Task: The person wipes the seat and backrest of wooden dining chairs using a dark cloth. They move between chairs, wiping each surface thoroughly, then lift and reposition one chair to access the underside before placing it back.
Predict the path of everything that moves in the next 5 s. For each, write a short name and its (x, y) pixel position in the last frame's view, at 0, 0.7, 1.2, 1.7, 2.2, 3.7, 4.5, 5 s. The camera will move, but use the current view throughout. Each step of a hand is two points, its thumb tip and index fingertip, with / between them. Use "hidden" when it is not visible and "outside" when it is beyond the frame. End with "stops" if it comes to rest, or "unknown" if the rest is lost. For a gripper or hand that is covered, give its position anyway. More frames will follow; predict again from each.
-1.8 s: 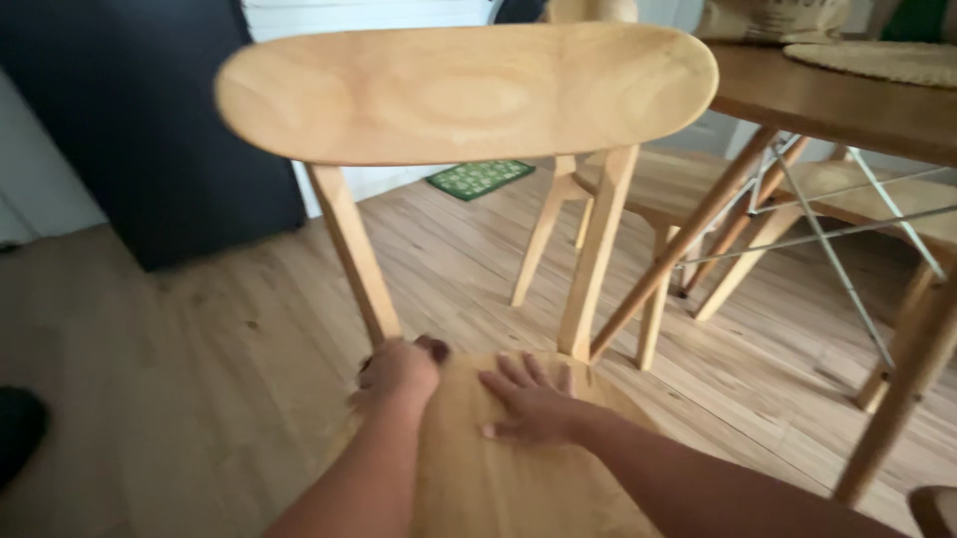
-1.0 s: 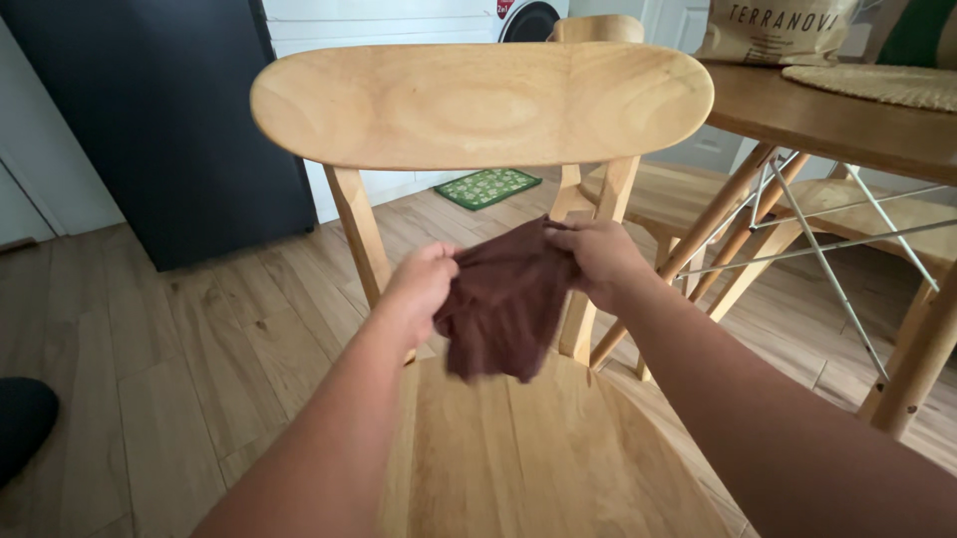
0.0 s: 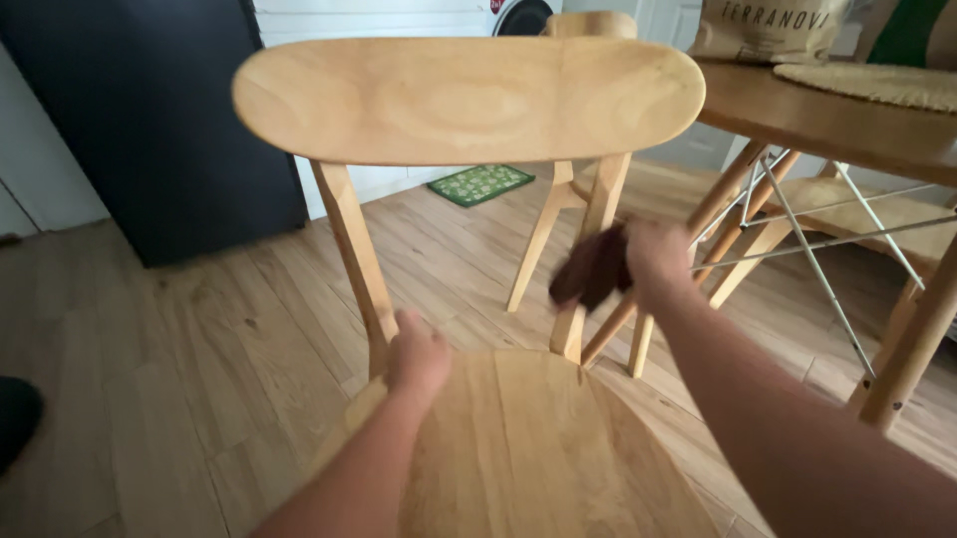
dark maroon cloth: (594, 269) (588, 199) (548, 202) (569, 228) (567, 212) (545, 328) (545, 328) (330, 300)
left hand: (440, 334)/(416, 317) (449, 395)/(437, 379) (448, 393)/(438, 377) (451, 392)/(441, 373) (457, 398)/(452, 383) (453, 394)/(449, 381) (448, 381)/(443, 371) (324, 290)/(336, 298)
right hand: (614, 237)/(615, 234) (634, 186)/(633, 174) (575, 178)/(625, 163) (579, 210)/(611, 202) (582, 189)/(615, 177) (552, 323)/(595, 285) (550, 330)/(576, 310) (466, 398)/(476, 351)

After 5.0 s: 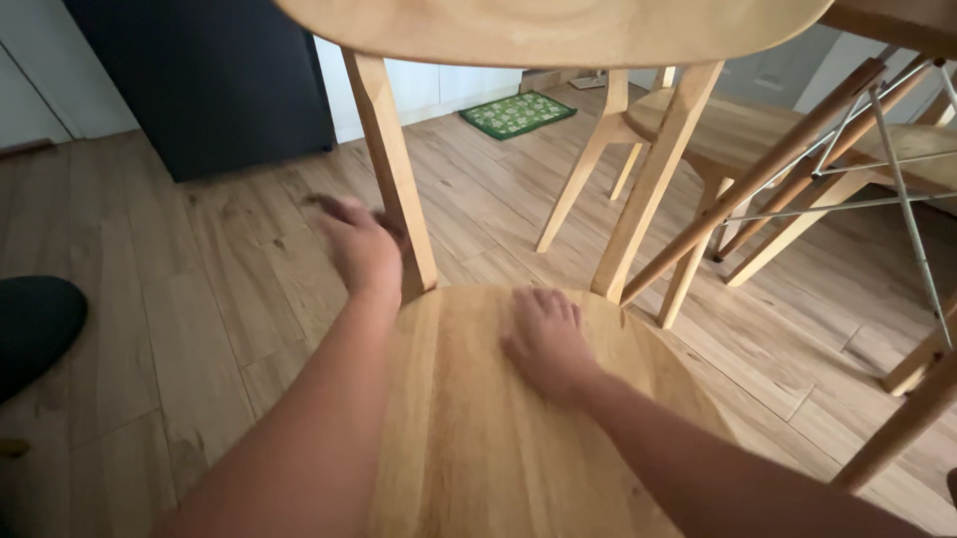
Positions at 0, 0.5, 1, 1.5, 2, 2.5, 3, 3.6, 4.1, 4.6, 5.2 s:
dark maroon cloth: (359, 218) (467, 298) (649, 331) (601, 326) (552, 318) (635, 363) (471, 331) (348, 402) (372, 456) (612, 506) outside
left hand: (353, 206)/(365, 217) (478, 324)/(476, 290) (678, 366)/(691, 354) (620, 366)/(634, 347) (574, 357)/(576, 330) (690, 402)/(678, 373) (510, 358)/(502, 328) (400, 436)/(396, 388) outside/(400, 464) outside/(639, 523) outside
right hand: (498, 328)/(510, 282) (513, 334)/(516, 310) (719, 342)/(701, 326) (648, 323)/(633, 308) (599, 335)/(586, 321) (681, 321)/(661, 307) (622, 357)/(612, 346) (653, 452)/(651, 405) (672, 470)/(661, 426) (690, 508)/(689, 450) (687, 510)/(681, 454)

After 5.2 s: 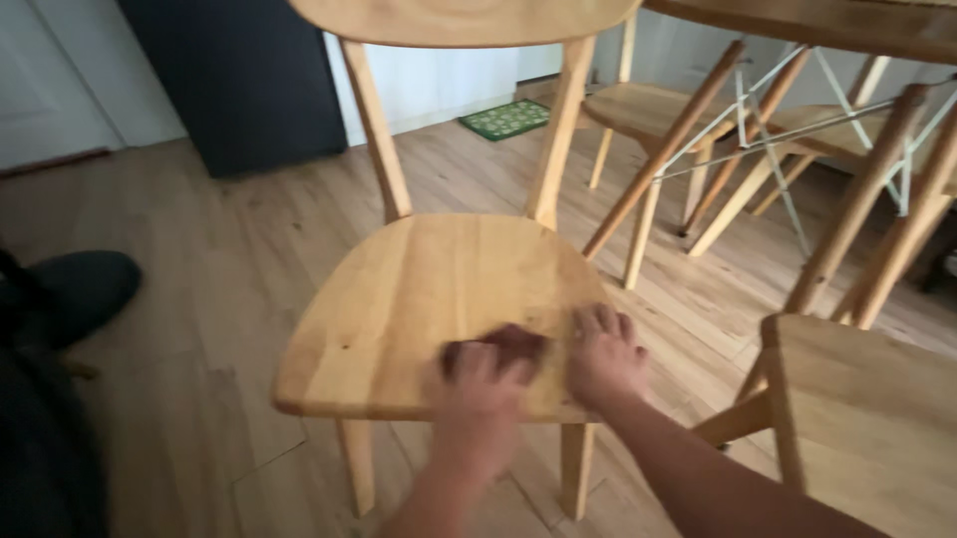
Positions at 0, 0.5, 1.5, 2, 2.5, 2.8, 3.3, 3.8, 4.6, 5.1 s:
dark maroon cloth: (496, 350) (490, 338) (333, 338) (342, 320) (438, 315) (486, 306) (384, 303) (323, 313) (348, 255) (398, 222)
left hand: (514, 402)/(519, 372) (525, 375)/(520, 337) (380, 348)/(354, 333) (394, 347)/(389, 315) (455, 348)/(459, 318) (505, 342)/(507, 304) (425, 332)/(424, 307) (352, 322)/(349, 300) (368, 270)/(364, 253) (416, 229)/(416, 217)

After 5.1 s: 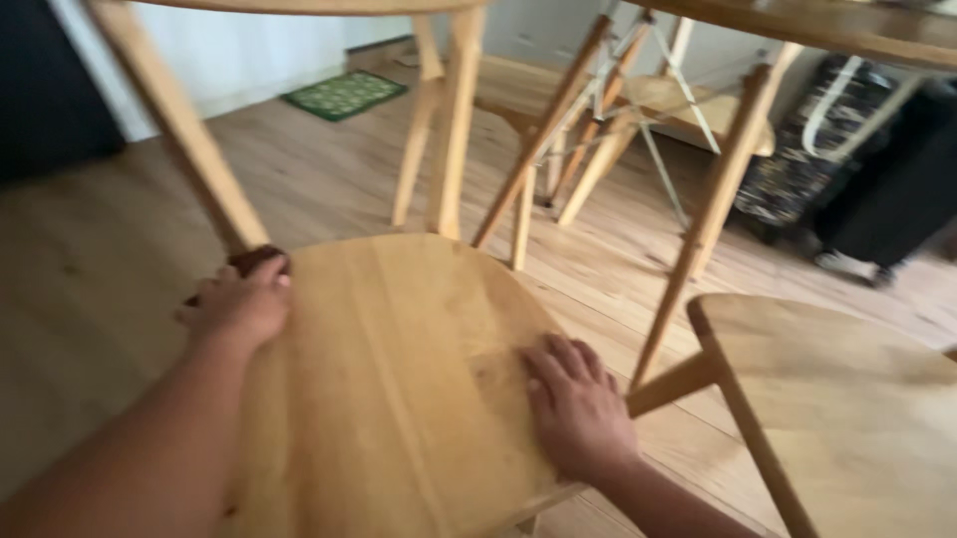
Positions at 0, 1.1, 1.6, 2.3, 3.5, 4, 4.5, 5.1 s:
dark maroon cloth: (247, 269) (593, 383) (480, 379) (500, 381) (730, 322) (782, 428) outside outside
left hand: (278, 275)/(273, 256) (632, 427)/(611, 388) (513, 419)/(503, 373) (522, 421)/(515, 382) (747, 352)/(739, 321) (790, 473)/(787, 436) outside outside
right hand: (531, 383)/(527, 345) (691, 434)/(671, 404) (748, 485)/(747, 386) (697, 460)/(710, 375) (879, 428)/(862, 395) (932, 444)/(908, 412) outside outside

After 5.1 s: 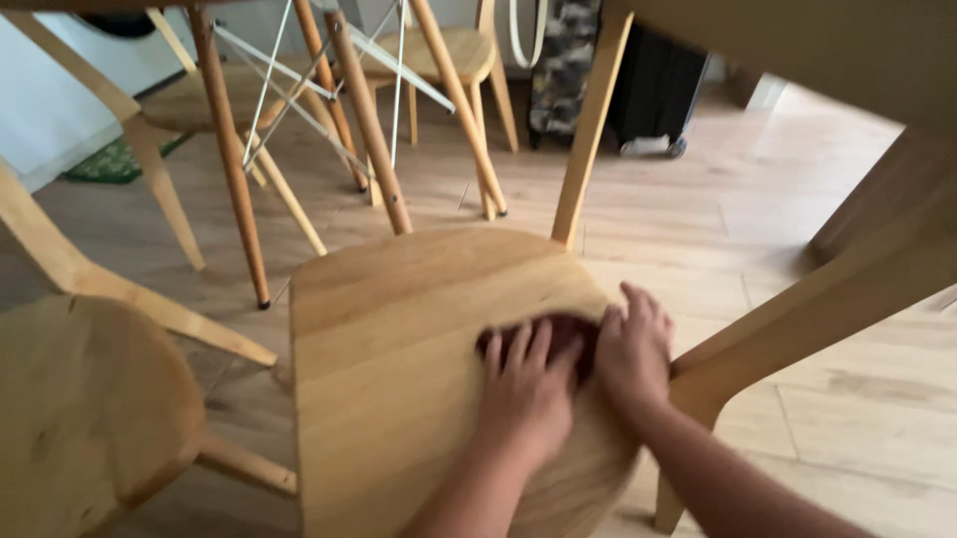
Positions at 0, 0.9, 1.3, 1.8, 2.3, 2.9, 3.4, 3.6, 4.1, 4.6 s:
dark maroon cloth: (543, 341) (519, 303) (444, 310) (546, 296) (560, 313) (538, 320) (560, 333) (416, 340) (452, 415) (381, 245)
left hand: (571, 371)/(576, 334) (555, 336)/(553, 314) (484, 330)/(485, 297) (586, 335)/(579, 296) (506, 280)/(489, 255) (572, 348)/(560, 302) (601, 366)/(611, 321) (461, 366)/(465, 334) (503, 469)/(502, 409) (428, 240)/(422, 218)
right hand: (617, 311)/(629, 286) (631, 307)/(633, 286) (639, 311)/(640, 286) (632, 306)/(635, 282) (625, 311)/(627, 286) (632, 302)/(635, 282) (629, 309)/(624, 292) (625, 307)/(621, 289) (571, 350)/(572, 306) (562, 353)/(568, 309)

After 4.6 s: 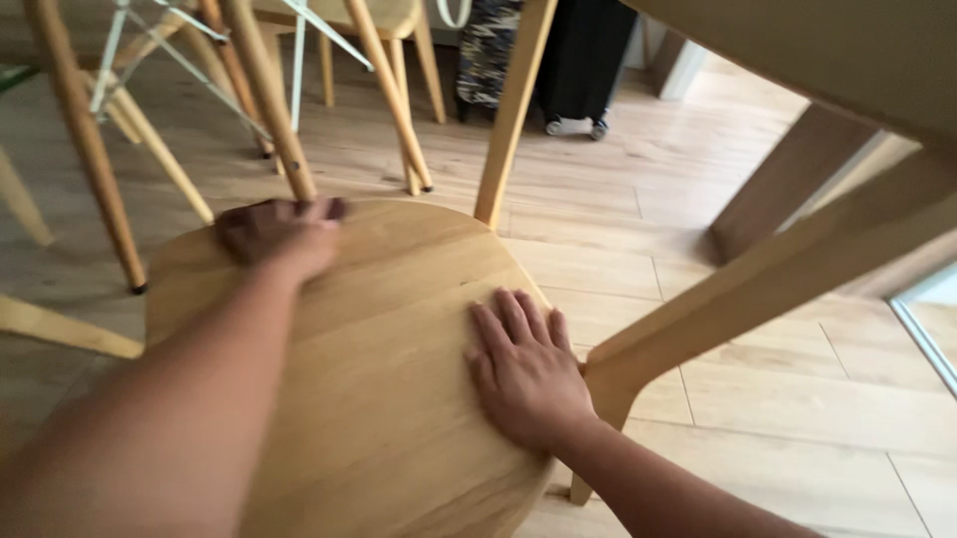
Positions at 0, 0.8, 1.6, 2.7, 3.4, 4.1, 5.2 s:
dark maroon cloth: (274, 223) (366, 389) (496, 359) (314, 351) (468, 274) (670, 66) outside
left hand: (333, 218)/(327, 193) (404, 399)/(390, 345) (249, 393)/(239, 355) (214, 419)/(197, 380) (228, 413)/(209, 383) (498, 316)/(504, 269) (820, 291)/(752, 245)
right hand: (475, 349)/(484, 301) (418, 412)/(401, 362) (501, 396)/(484, 350) (351, 405)/(322, 377) (458, 312)/(470, 274) (775, 128)/(733, 83) outside

